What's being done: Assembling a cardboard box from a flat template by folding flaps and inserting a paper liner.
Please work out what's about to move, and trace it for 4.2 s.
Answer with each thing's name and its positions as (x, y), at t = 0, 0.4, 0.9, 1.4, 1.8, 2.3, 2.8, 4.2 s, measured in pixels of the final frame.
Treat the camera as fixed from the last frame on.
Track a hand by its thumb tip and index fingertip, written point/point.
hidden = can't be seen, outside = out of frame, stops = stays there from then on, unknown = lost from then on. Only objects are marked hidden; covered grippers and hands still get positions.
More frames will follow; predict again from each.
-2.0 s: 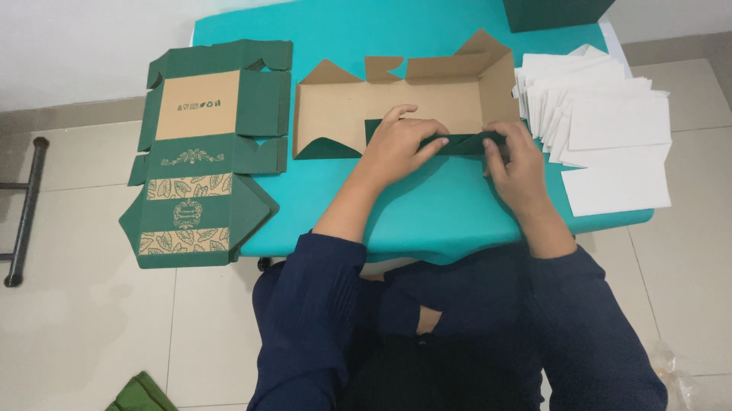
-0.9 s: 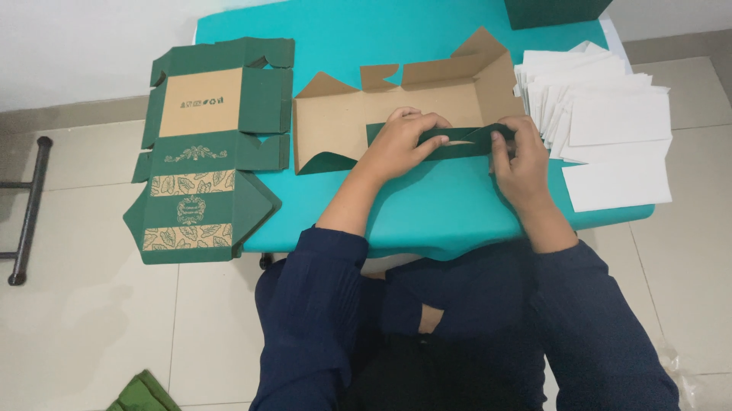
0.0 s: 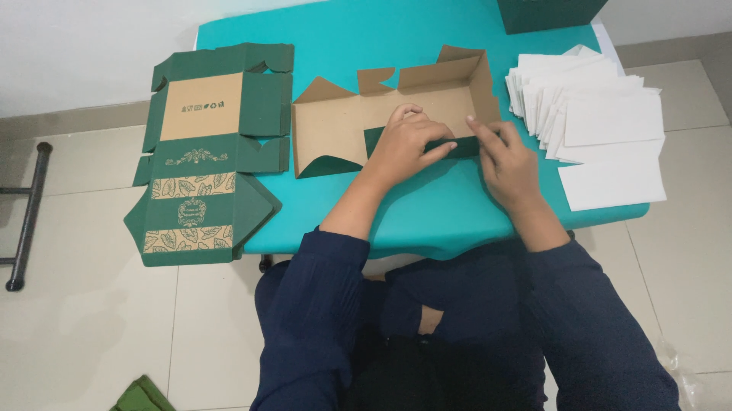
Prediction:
green cardboard box: (406, 112) (413, 111) (412, 114) (409, 110) (407, 116) (407, 116) (410, 100) (393, 84)
left hand: (452, 144)/(449, 140) (437, 124)/(435, 101) (379, 163)/(377, 160) (412, 148)/(411, 147) (410, 150)/(412, 151) (417, 155)/(417, 155) (435, 152)/(434, 154) (426, 156)/(398, 124)
right hand: (483, 138)/(464, 122) (478, 135)/(466, 130) (475, 139)/(467, 131) (478, 140)/(468, 138) (480, 139)/(471, 139) (471, 144)/(470, 139) (471, 146)/(462, 148) (456, 169)/(438, 152)

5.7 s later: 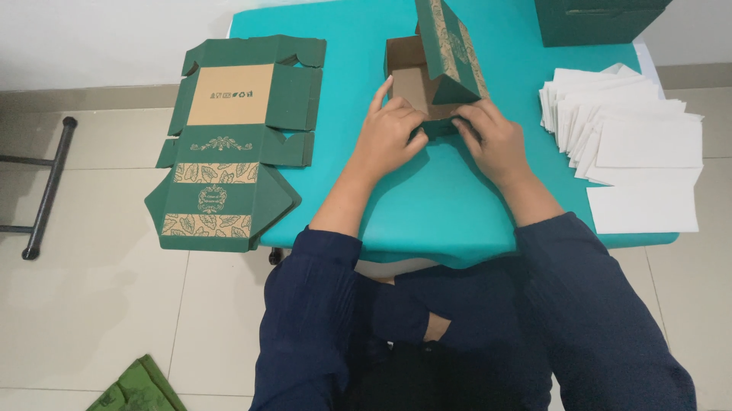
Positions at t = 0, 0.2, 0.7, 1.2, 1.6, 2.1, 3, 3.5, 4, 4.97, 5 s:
green cardboard box: (432, 78) (433, 76) (431, 76) (429, 76) (429, 76) (431, 75) (444, 134) (443, 130) (445, 122) (456, 124) (457, 124)
white paper liner: (643, 209) (643, 209) (643, 209) (643, 209) (643, 209) (643, 209) (643, 209) (636, 191) (402, 130) (441, 135) (441, 135)
left hand: (420, 125)/(424, 121) (422, 126)/(426, 121) (425, 123)/(412, 118) (410, 118)/(410, 114) (420, 120)/(416, 116) (428, 120)/(421, 120) (389, 114)/(401, 89) (396, 102)/(398, 85) (394, 98)/(395, 84) (427, 129)/(401, 68) (426, 124)/(399, 66)
right hand: (455, 120)/(455, 113) (450, 120)/(445, 115) (450, 121)/(446, 117) (451, 123)/(447, 119) (452, 120)/(451, 115) (450, 122)/(449, 113) (515, 112)/(518, 103) (612, 207)/(625, 201) (407, 141)/(416, 139) (503, 105)/(502, 102) (503, 106)/(500, 100)

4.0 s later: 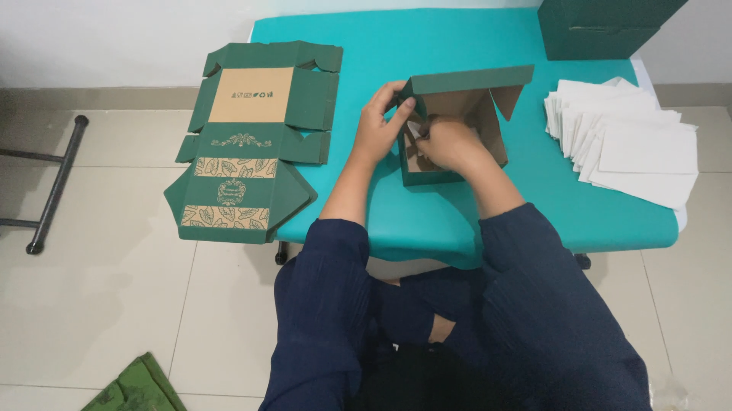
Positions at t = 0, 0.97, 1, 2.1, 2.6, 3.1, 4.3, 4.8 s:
white paper liner: (416, 132) (454, 136) stops
left hand: (414, 100)/(413, 87) (444, 129)/(422, 72) (442, 125)/(420, 70) (432, 112)/(426, 78) (434, 114)/(428, 78) (431, 112)/(426, 77) (425, 110)/(422, 77) (418, 105)/(421, 76)
right hand: (421, 143)/(429, 141) (514, 109)/(512, 107) (514, 111)/(511, 105) (532, 114)/(526, 98) (527, 107)/(540, 93) (530, 110)/(535, 96) (513, 107)/(525, 99) (510, 108)/(524, 100)

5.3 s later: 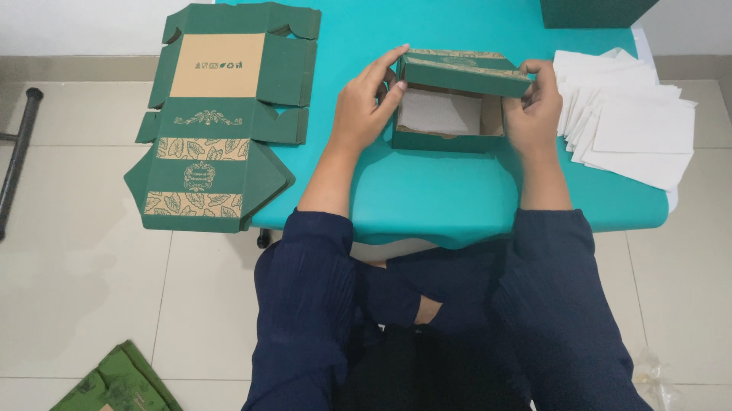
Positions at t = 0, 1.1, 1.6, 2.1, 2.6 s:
green cardboard box: (455, 98) (449, 86) stops
left hand: (404, 85)/(406, 47) (387, 104)/(410, 63) (394, 102)/(413, 75) (393, 106)/(410, 93) (408, 114)/(411, 91)
right hand: (506, 88)/(518, 71) (502, 99)/(500, 54) (506, 87)/(507, 87) (493, 102)/(494, 97) (482, 110)/(488, 100)

